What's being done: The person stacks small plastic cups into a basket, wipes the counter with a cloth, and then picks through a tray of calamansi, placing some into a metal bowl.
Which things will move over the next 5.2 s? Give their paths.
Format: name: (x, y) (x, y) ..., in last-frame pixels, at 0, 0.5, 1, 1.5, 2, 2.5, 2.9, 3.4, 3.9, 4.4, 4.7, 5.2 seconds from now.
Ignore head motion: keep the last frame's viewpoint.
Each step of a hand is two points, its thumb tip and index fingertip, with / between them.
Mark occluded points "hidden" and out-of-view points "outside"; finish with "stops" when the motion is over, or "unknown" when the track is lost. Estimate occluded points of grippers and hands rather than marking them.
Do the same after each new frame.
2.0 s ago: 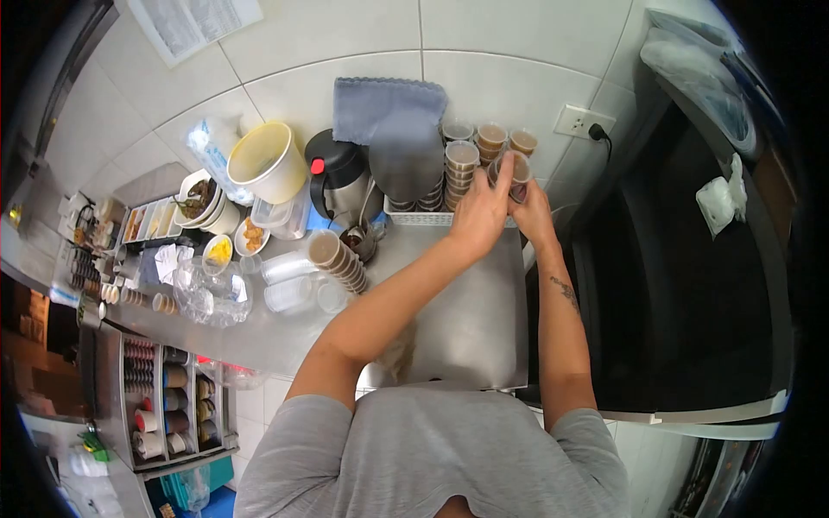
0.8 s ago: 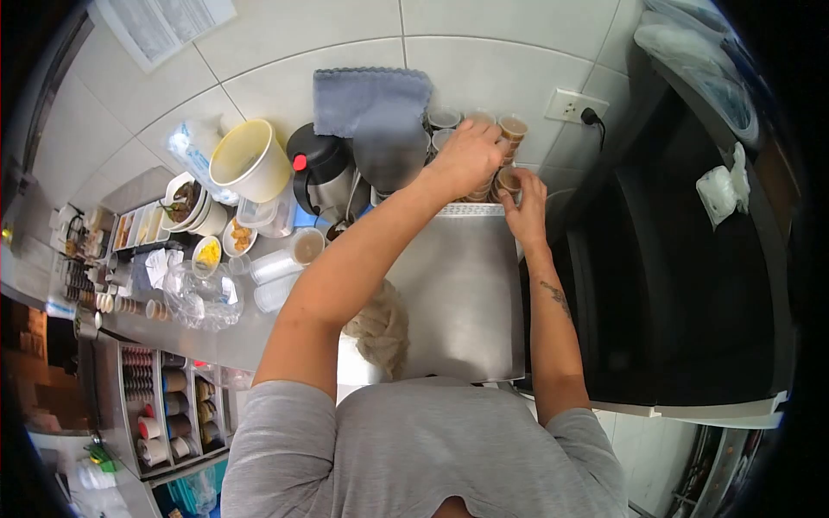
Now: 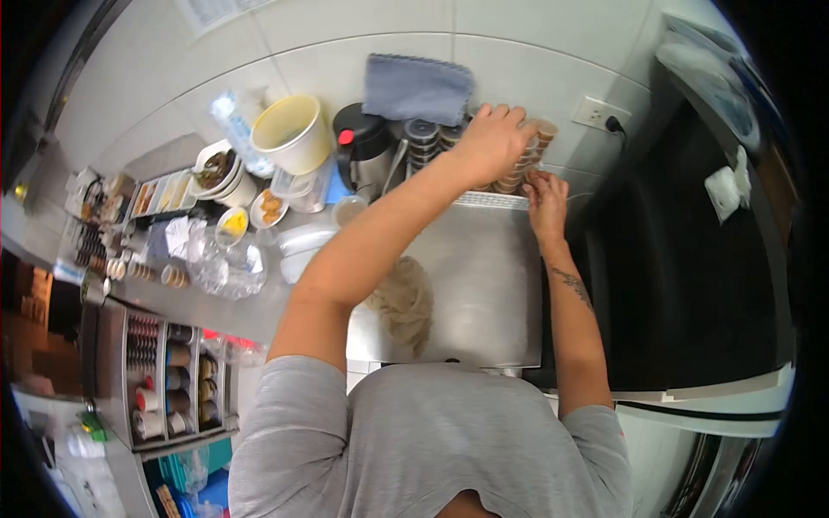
tall stack of lidded sauce cups: (351, 214) (354, 231) (364, 231) (359, 228) (370, 228) stops
short stack of lidded sauce cups: (175, 276) (175, 276) (175, 276) (173, 272) (319, 212) (488, 265) (552, 200) (546, 164) stops
small bunch of lidded sauce cups: (350, 211) (353, 214) (371, 214) (366, 216) (362, 215) (358, 214) (358, 214) (358, 214) (356, 211) (334, 204) (533, 152) (551, 145)
left hand: (518, 145)/(527, 129) (358, 243)/(365, 181) (215, 224)/(194, 205) (185, 272)/(164, 263) (338, 234)/(317, 172) (483, 282)/(491, 240) (488, 258)/(492, 213) (451, 263)/(457, 228) (362, 222)/(360, 197) (359, 218)/(361, 207) (526, 170)/(532, 159) (551, 160)/(561, 146)
right hand: (530, 187)/(531, 173) (387, 254)/(394, 201) (371, 252)/(380, 213) (370, 255)/(380, 212) (437, 265)/(443, 229) (479, 282)/(500, 246) (533, 213)/(561, 185) (531, 177)/(559, 154) (530, 185)/(550, 169) (539, 172)/(566, 151) (536, 170)/(566, 155) (540, 173)/(558, 158)

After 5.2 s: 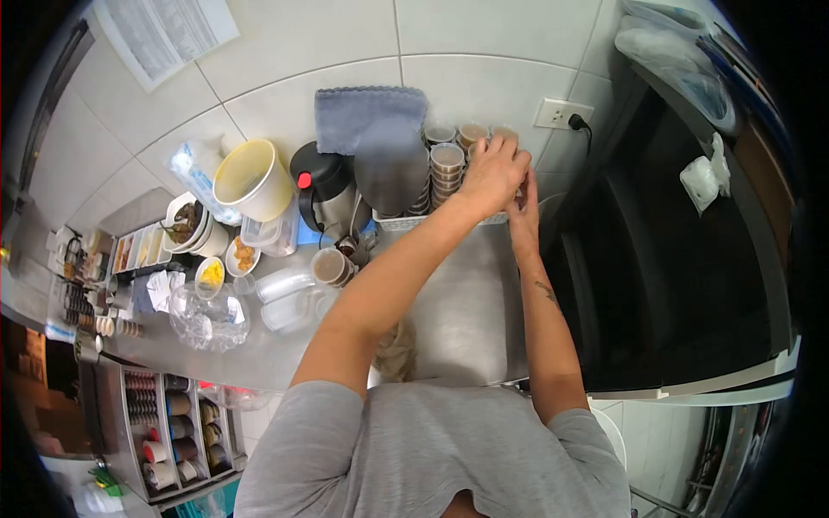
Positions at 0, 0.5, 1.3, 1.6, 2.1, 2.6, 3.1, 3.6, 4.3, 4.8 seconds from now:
tall stack of lidded sauce cups: (333, 268) (333, 268) (347, 279) (343, 273) (211, 363) (146, 451) (142, 441) (146, 437) (150, 437) hidden
small jar with red lid: hidden hidden hidden hidden hidden (149, 439) (149, 439) (158, 437) (167, 447) (153, 437)
left hand: (515, 174)/(524, 158) (343, 228)/(329, 200) (370, 290)/(332, 258) (371, 283)/(352, 254) (247, 371)/(205, 348) (166, 450)/(142, 440) (146, 463)/(140, 462) (165, 433)/(158, 430) (173, 446)/(162, 445) (156, 436)/(148, 434)
right hand: (505, 188)/(523, 168) (499, 146)/(495, 130) (385, 297)/(382, 264) (371, 295)/(374, 276) (287, 346)/(286, 323) (194, 448)/(177, 430) (170, 448)/(158, 439) (166, 441)/(158, 433) (164, 438)/(159, 429) (160, 430)/(157, 429)

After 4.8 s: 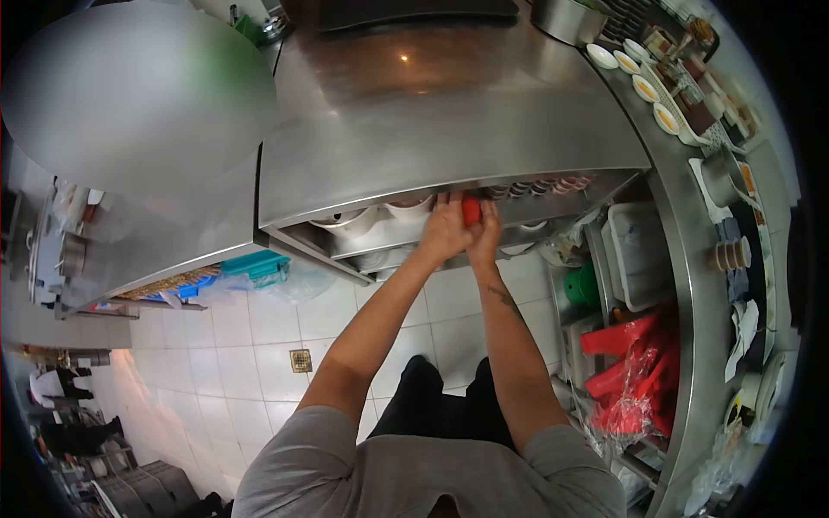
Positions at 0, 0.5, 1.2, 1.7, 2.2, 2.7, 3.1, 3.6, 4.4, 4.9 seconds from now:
short stack of lidded sauce cups: (731, 255) (731, 255) (732, 268) (692, 482) hidden hidden hidden hidden hidden hidden
small bunch of lidded sauce cups: hidden hidden (728, 256) (684, 458) outside hidden hidden hidden hidden hidden
left hand: (477, 222)/(463, 186) (484, 216)/(463, 180) (534, 273)/(543, 250) (679, 497)/(712, 477) unknown
right hand: (471, 210)/(472, 202) (586, 295)/(591, 285) (716, 268)/(727, 271) (662, 481)/(693, 467) unknown

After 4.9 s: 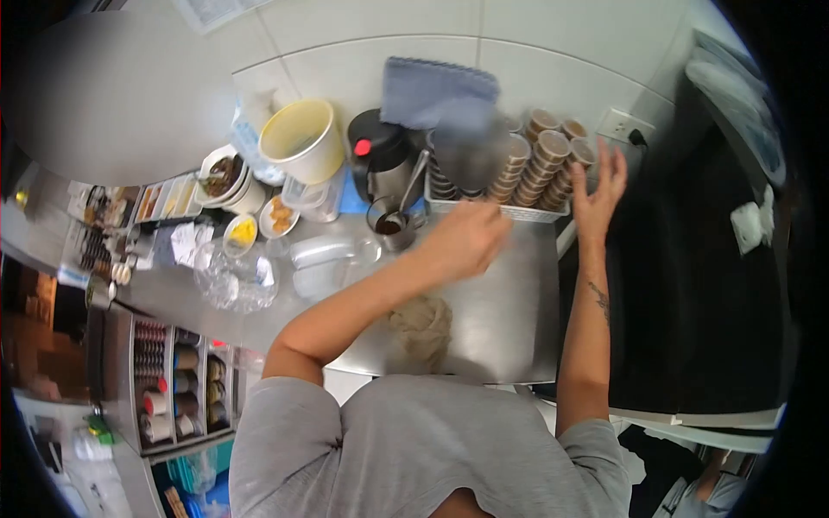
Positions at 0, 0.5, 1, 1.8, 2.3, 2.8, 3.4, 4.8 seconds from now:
beige cleaning cloth: (420, 330) (438, 337) (437, 324) stops
stack of clear plastic cups: (323, 250) (323, 250) (333, 251) (320, 290) (328, 290) (327, 287) (326, 287) (304, 312)
stack of clear plastic lids: (321, 278) (321, 278) (321, 278) (321, 315) (323, 315) (323, 315) (323, 315) (321, 336)
small clear plastic lid: (360, 286) (360, 286) (360, 286) (340, 315) hidden hidden hidden hidden
left hand: (503, 248)/(504, 230) (459, 349)/(464, 321) (315, 253)/(310, 239) (299, 292)/(298, 283) (283, 248)/(273, 228) (278, 259)/(287, 242) (284, 269)/(291, 255) (271, 324)/(275, 305)
right hand: (576, 165)/(599, 142) (368, 275)/(369, 255) (368, 257)/(385, 266) (330, 283)/(349, 274) (332, 289)/(359, 273) (332, 285)/(364, 270) (327, 292)/(362, 271) (312, 308)/(331, 285)

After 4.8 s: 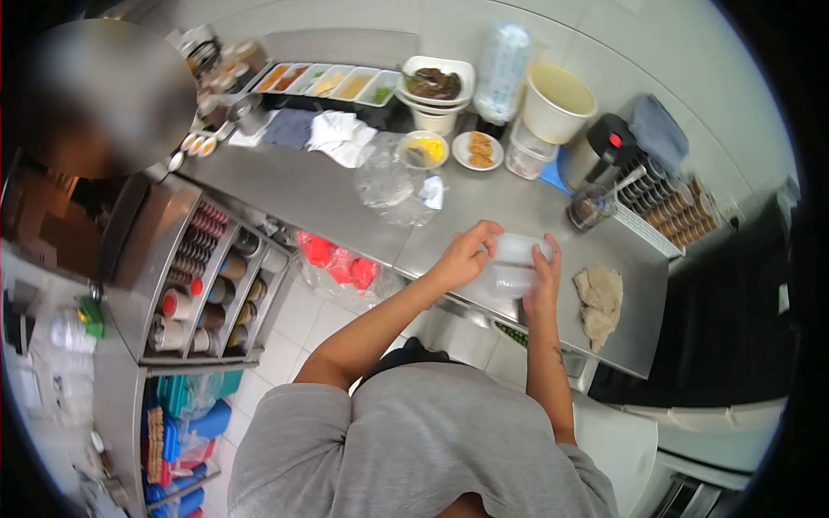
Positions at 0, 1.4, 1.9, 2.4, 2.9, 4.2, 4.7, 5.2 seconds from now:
beige cleaning cloth: (600, 303) (600, 303) (600, 303) (600, 303) (604, 291) (255, 171) (341, 197) (208, 175)
crumpled clear plastic bag: (399, 181) (399, 181) (421, 186) (540, 323) (586, 371) (333, 193) (333, 163) (336, 158)
bunch of white paper slips: (342, 137) (342, 137) (342, 137) (342, 137) (342, 137) (340, 175) (348, 147) (344, 138)
left hand: (482, 250)/(500, 231) (278, 210)/(279, 206) (326, 196)/(335, 181) (548, 306)/(559, 304) (600, 312)/(615, 291) (261, 180)/(264, 163) (344, 209)/(359, 204) (217, 174)/(206, 165)
right hand: (536, 249)/(543, 236) (273, 223)/(282, 210) (420, 200)/(444, 189) (550, 325)/(558, 324) (619, 369)/(604, 379) (324, 154)/(332, 167) (332, 117)/(341, 138) (335, 116)/(348, 115)

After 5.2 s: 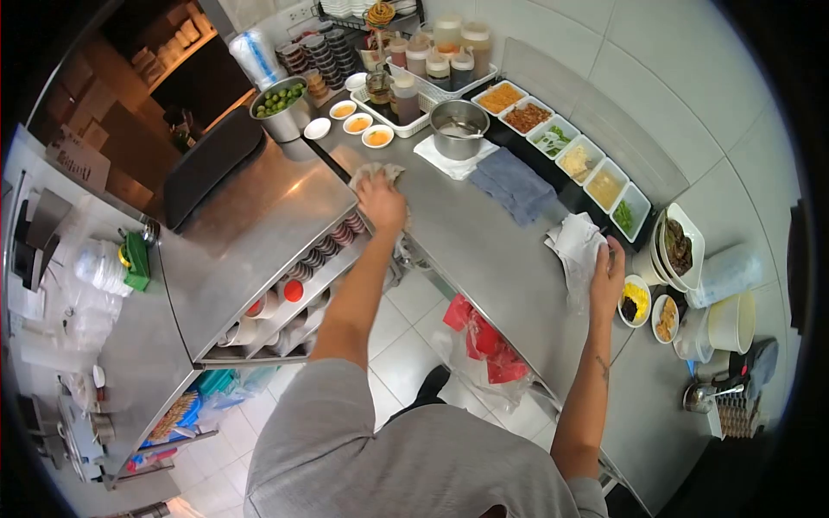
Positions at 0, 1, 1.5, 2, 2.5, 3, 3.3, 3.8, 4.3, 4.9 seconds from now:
beige cleaning cloth: (376, 181) (628, 487) (575, 494) (504, 502) (507, 502) (441, 490) (423, 470) (430, 453) (438, 485) (490, 508)
crumpled clear plastic bag: (579, 285) outside outside outside outside outside (464, 491) (465, 504) outside (479, 517)
left hand: (390, 187)/(379, 168) (643, 471)/(647, 464) (582, 458)/(589, 457) (531, 503)/(544, 490) (478, 482)/(478, 476) (453, 486)/(473, 482) (423, 473)/(436, 471) (408, 427)/(415, 420) (408, 475)/(418, 467) (527, 507)/(530, 480)
right hand: (607, 245)/(609, 241) (649, 502)/(652, 497) (599, 511)/(603, 497) (516, 515)/(546, 491) outside/(559, 513) (490, 506)/(502, 489) (455, 471)/(460, 456) (459, 475)/(466, 465) (502, 500)/(506, 496) (505, 494)/(512, 481)

